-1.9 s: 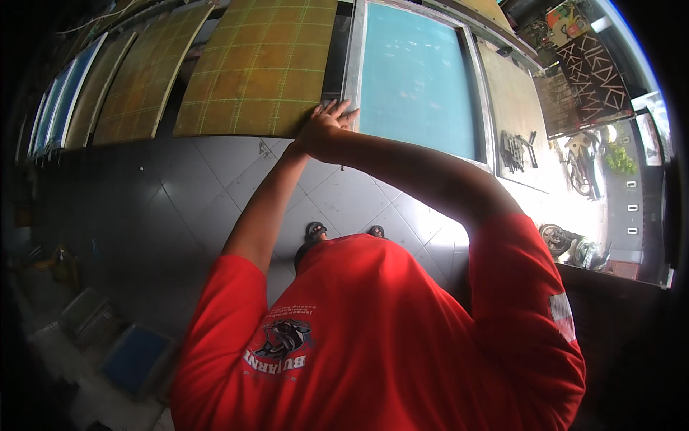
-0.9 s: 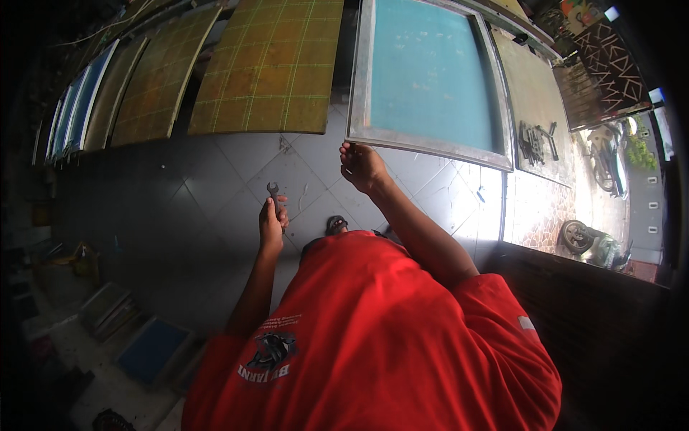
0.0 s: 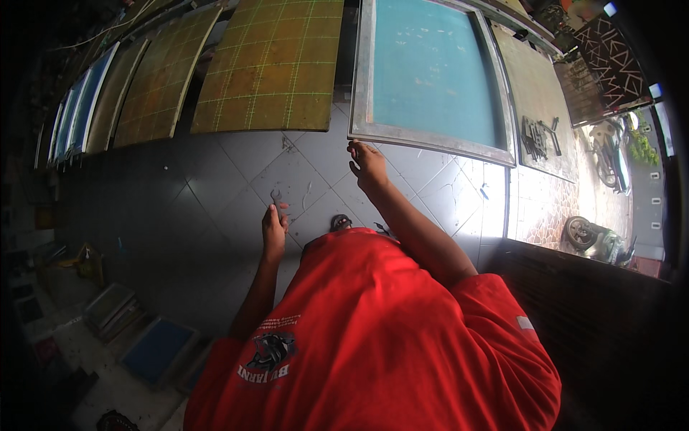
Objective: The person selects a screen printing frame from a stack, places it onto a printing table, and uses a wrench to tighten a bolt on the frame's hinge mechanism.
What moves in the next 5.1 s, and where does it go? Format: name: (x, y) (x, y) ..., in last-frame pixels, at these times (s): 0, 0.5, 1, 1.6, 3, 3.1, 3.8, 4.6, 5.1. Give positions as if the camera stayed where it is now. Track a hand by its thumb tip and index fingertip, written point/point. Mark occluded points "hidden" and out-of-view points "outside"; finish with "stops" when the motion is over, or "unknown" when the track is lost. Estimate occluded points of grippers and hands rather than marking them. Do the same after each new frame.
small open-end wrench: (277, 201) (277, 207) (276, 209) (273, 214) (274, 215) (273, 215) (276, 218) (374, 208) (527, 149)
left hand: (270, 204)/(286, 209) (271, 211)/(286, 215) (269, 212)/(284, 217) (267, 217)/(282, 222) (268, 221)/(282, 225) (268, 221)/(282, 225) (271, 223)/(284, 227) (369, 211)/(367, 205) (390, 195)/(387, 169)
right hand: (356, 143)/(352, 144) (358, 142)/(354, 143) (355, 142)/(351, 142) (358, 146)/(350, 144) (355, 144)/(356, 147) (355, 144)/(356, 147) (353, 142)/(351, 145) (381, 201)/(375, 199) (530, 162)/(521, 163)

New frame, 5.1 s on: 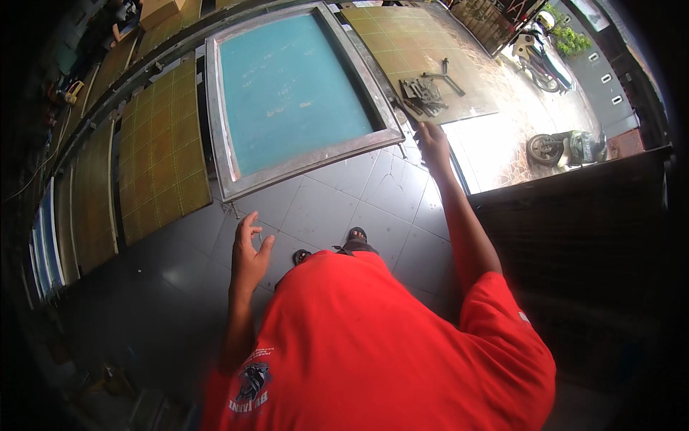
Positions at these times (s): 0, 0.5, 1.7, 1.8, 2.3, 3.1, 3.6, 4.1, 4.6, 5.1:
small open-end wrench: (409, 113) (410, 83) hidden hidden hidden hidden hidden hidden hidden hidden
Y-shaped socket wrench: (445, 77) (445, 77) (463, 118) (457, 149) (409, 192) (411, 185) (406, 188) (404, 183) (409, 209) (421, 185)
left hand: (273, 238)/(260, 216) (293, 276)/(283, 266) (283, 269)/(276, 260) (279, 266)/(272, 257) (257, 284)/(252, 275) (350, 220)/(350, 213) (392, 179)/(393, 184) (397, 167)/(400, 175) (398, 157)/(396, 161) (393, 159)/(397, 165)
right hand: (417, 124)/(411, 131) (418, 85)/(423, 90) (463, 121)/(461, 117) (453, 154)/(451, 154) (408, 189)/(403, 196) (405, 180)/(409, 188) (404, 178)/(397, 184) (396, 178)/(400, 186) (403, 203)/(407, 205) (417, 166)/(411, 171)

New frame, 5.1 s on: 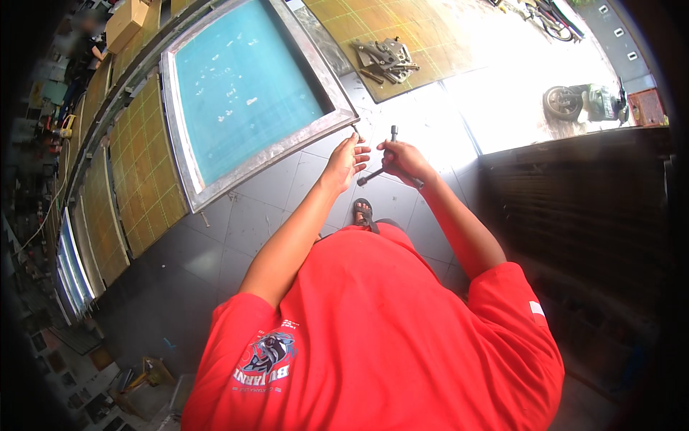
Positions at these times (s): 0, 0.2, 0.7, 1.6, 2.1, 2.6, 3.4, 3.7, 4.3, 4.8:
Y-shaped socket wrench: (392, 166) (408, 158) (401, 172) (386, 180) (381, 175) (377, 169) (380, 171) (375, 172) (370, 174) (378, 173)
left hand: (357, 139)/(366, 144) (360, 157)/(367, 162) (363, 157)/(363, 156) (351, 172)/(357, 173) (360, 150)/(364, 142) (369, 147)/(373, 149) (372, 145)/(382, 149) stops
right hand: (388, 143)/(382, 150) (410, 137)/(404, 141) (408, 158)/(402, 159) (390, 180)/(388, 179) (384, 174)/(379, 173) (379, 169)/(377, 165) (386, 166)/(370, 174) (377, 167)/(372, 172) (370, 159)/(359, 165) (373, 159)/(372, 168)

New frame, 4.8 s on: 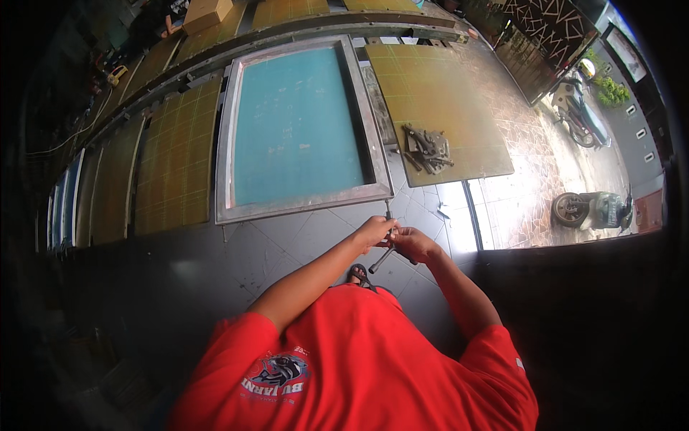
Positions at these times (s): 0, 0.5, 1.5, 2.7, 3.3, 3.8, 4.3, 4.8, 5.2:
Y-shaped socket wrench: (392, 247) (395, 244) (393, 246) (390, 247) (394, 247) (391, 247) (382, 248) (377, 252) (363, 268)
metal bolt: (388, 206) (387, 205) (386, 206) (388, 206) (387, 206) (386, 206) (384, 206) (385, 207) (435, 175)
left hand: (395, 220)/(400, 229) (395, 218)/(400, 222) (390, 217)/(399, 223) (391, 216)/(402, 226) (388, 216)/(399, 222) (391, 218)/(400, 224) (384, 216)/(391, 220) (385, 220)/(393, 222) (382, 239)/(388, 241)
right hand: (391, 233)/(387, 241) (396, 232)/(389, 236) (388, 230)/(379, 232) (388, 228)/(381, 233) (389, 229)/(379, 233) (392, 231)/(385, 239) (388, 228)/(387, 232) (388, 211)/(381, 216) (434, 176)/(432, 181)

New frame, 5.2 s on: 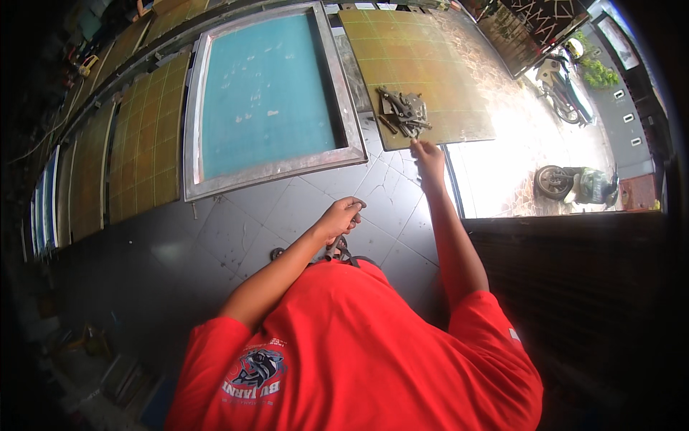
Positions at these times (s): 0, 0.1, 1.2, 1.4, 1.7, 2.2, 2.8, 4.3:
Y-shaped socket wrench: (340, 237) (330, 234) (231, 246) (221, 246) (221, 246) (218, 240) (223, 240) (215, 243)
metal bolt: (415, 140) (427, 120) hidden hidden hidden hidden hidden hidden
left hand: (359, 206)/(365, 209) (349, 202)/(355, 204) (214, 221)/(220, 222) (208, 222)/(212, 221) (211, 220)/(215, 216) (209, 216)/(214, 215) (212, 216)/(222, 217) (208, 212)/(217, 218)
right hand: (413, 140)/(411, 145) (426, 118)/(427, 122) (231, 245)/(234, 252) (220, 245)/(224, 253) (222, 246)/(225, 253) (218, 241)/(222, 249) (223, 224)/(231, 234) (214, 232)/(210, 237)

